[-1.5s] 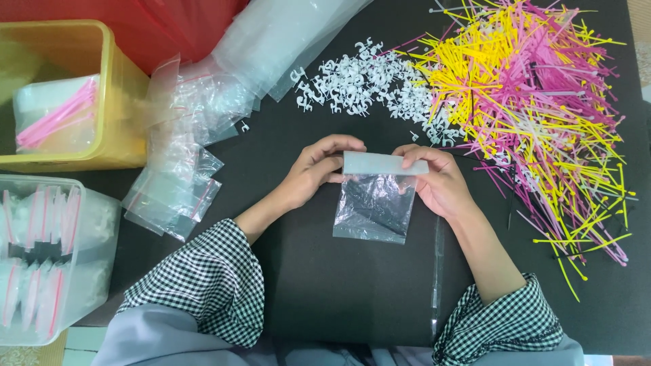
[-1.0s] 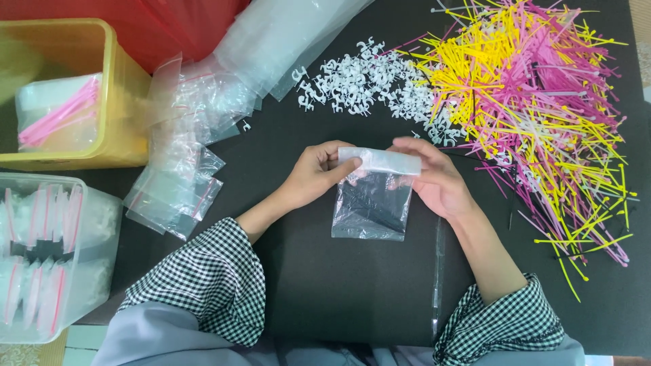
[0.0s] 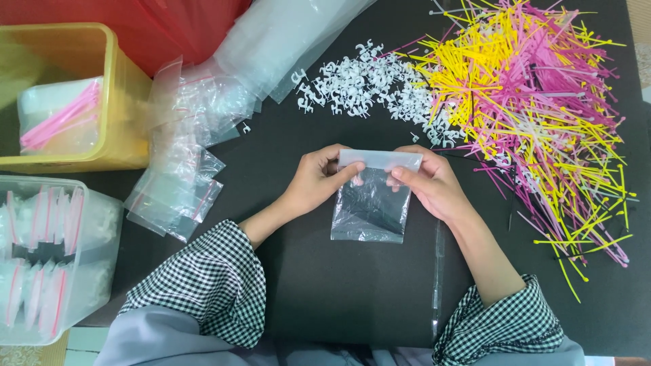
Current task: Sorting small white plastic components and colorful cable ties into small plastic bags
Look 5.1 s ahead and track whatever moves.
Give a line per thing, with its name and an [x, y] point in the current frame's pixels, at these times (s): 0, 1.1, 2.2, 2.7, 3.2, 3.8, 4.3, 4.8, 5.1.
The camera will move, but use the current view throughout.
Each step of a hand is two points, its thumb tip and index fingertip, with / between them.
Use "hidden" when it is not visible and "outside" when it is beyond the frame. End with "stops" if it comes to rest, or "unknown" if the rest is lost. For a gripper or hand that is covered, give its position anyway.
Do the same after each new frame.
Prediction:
clear bag of black cable ties: [372, 195] [372, 192] [379, 187] [377, 179] [379, 177] [385, 162] [381, 179] [375, 166] [374, 168]
left hand: [361, 167]/[362, 161] [365, 166]/[365, 164] [361, 163]/[373, 165] [357, 165]/[366, 153] [357, 164]/[364, 148] [373, 195]/[373, 148] [363, 178]/[380, 158] [361, 174]/[351, 137] [347, 158]/[349, 136]
right hand: [394, 172]/[390, 158] [398, 167]/[391, 166] [394, 172]/[388, 171] [422, 163]/[393, 134] [390, 165]/[387, 158] [350, 218]/[356, 179] [393, 170]/[400, 147] [395, 164]/[407, 140] [391, 167]/[401, 148]

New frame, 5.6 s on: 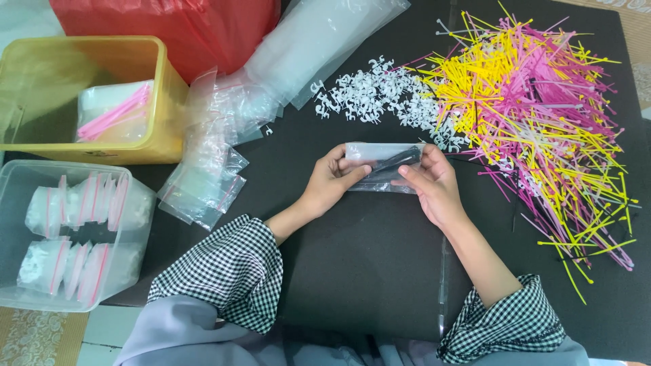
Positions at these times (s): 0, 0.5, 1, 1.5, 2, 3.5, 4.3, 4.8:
clear bag of black cable ties: [384, 167] [349, 186] [128, 218] [57, 112] [112, 114] stops
left hand: [370, 169]/[369, 145] [323, 182]/[326, 167] [61, 232]/[58, 204] [10, 109]/[14, 108] [76, 105]/[62, 96] [375, 159]/[359, 120] [373, 158]/[369, 123] [370, 160]/[360, 148]
right hand: [400, 166]/[408, 152] [371, 175]/[376, 180] [161, 191]/[158, 173] [82, 98]/[86, 84] [131, 105]/[144, 87] [378, 159]/[396, 128] [381, 145]/[390, 125] [373, 151]/[378, 125]

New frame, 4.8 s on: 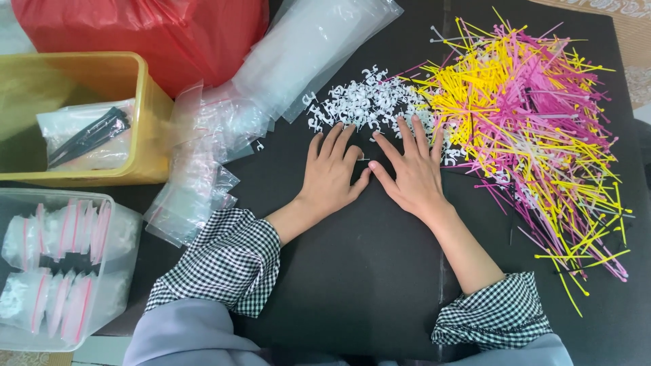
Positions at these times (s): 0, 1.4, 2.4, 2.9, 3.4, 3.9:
left hand: [367, 171]/[357, 158] [348, 158]/[349, 146] [375, 201]/[367, 202] [346, 159]/[354, 139] stops
right hand: [370, 162]/[375, 134] [403, 159]/[392, 147] [399, 161]/[390, 150] [378, 154]/[377, 137] [370, 164]/[376, 140] [421, 165]/[383, 153]

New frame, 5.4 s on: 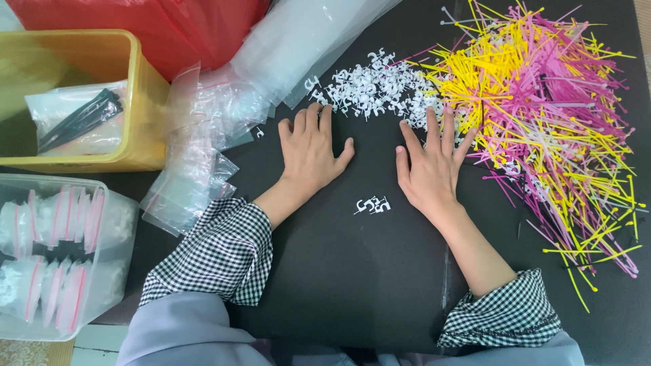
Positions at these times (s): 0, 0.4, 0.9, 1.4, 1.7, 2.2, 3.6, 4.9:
white cable clip: hidden [402, 131] [378, 163] [377, 191] [377, 191] [377, 191] hidden hidden
left hand: [349, 140]/[328, 109] [350, 142]/[342, 115] [336, 136]/[331, 118] [343, 141]/[342, 134] [370, 171]/[367, 172] [335, 129]/[337, 111] [365, 156]/[371, 145] [364, 179]/[368, 186]
right hand: [400, 145]/[403, 125] [391, 153]/[386, 138] [402, 160]/[380, 160] [424, 147]/[399, 143] [432, 144]/[420, 127] [418, 147]/[407, 126] [426, 140]/[411, 136] [388, 143]/[401, 116]

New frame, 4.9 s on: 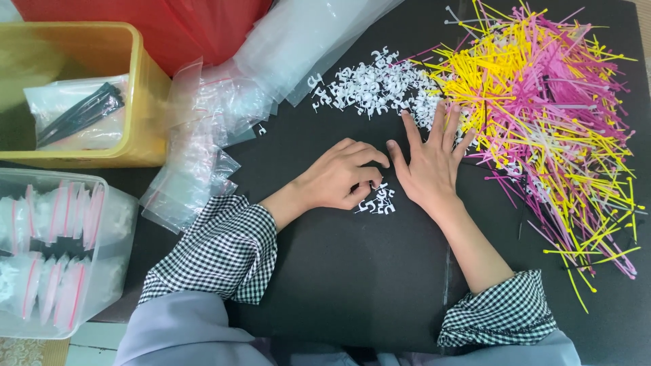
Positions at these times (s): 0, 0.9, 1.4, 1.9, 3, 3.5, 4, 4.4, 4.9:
white cable clip: hidden hidden hidden hidden [395, 139] [394, 140] [379, 176] [379, 176] hidden
left hand: [368, 178]/[372, 186] [356, 144]/[360, 111] [373, 172]/[384, 173] [356, 137]/[339, 96] [372, 162]/[378, 148] [371, 159]/[385, 147] [338, 130]/[336, 105] [337, 127]/[336, 107] [382, 184]/[376, 169]
right hand: [391, 142]/[405, 115] [411, 147]/[398, 138] [404, 145]/[420, 119] [398, 146]/[410, 125] [411, 148]/[398, 133] [412, 148]/[400, 138] [418, 147]/[396, 146] [418, 144]/[401, 144] [422, 141]/[412, 131]

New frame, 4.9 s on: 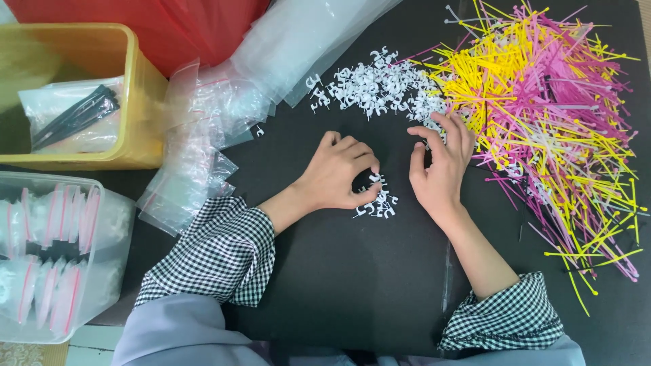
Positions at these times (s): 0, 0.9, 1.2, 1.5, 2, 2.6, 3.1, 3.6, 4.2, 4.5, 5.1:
small clear zip bag: hidden hidden hidden hidden [192, 200] [199, 199] [259, 241] [364, 228] [354, 206] [344, 216] [343, 211]
left hand: [381, 186]/[375, 171] [381, 225]/[363, 164] [378, 218]/[357, 160] [294, 212]/[261, 166] [209, 225]/[186, 200] [200, 217]/[193, 206] [237, 241]/[238, 239] [368, 211]/[376, 200] [357, 181]/[363, 189] [350, 176]/[368, 191] [354, 177]/[377, 211]
right hand: [421, 142]/[411, 132] [358, 218]/[359, 167] [361, 203]/[357, 166] [295, 216]/[288, 184] [210, 213]/[201, 188] [214, 202]/[208, 195] [273, 248]/[280, 232] [386, 202]/[378, 201] [383, 190]/[379, 179] [372, 199]/[378, 197] [364, 202]/[375, 184]

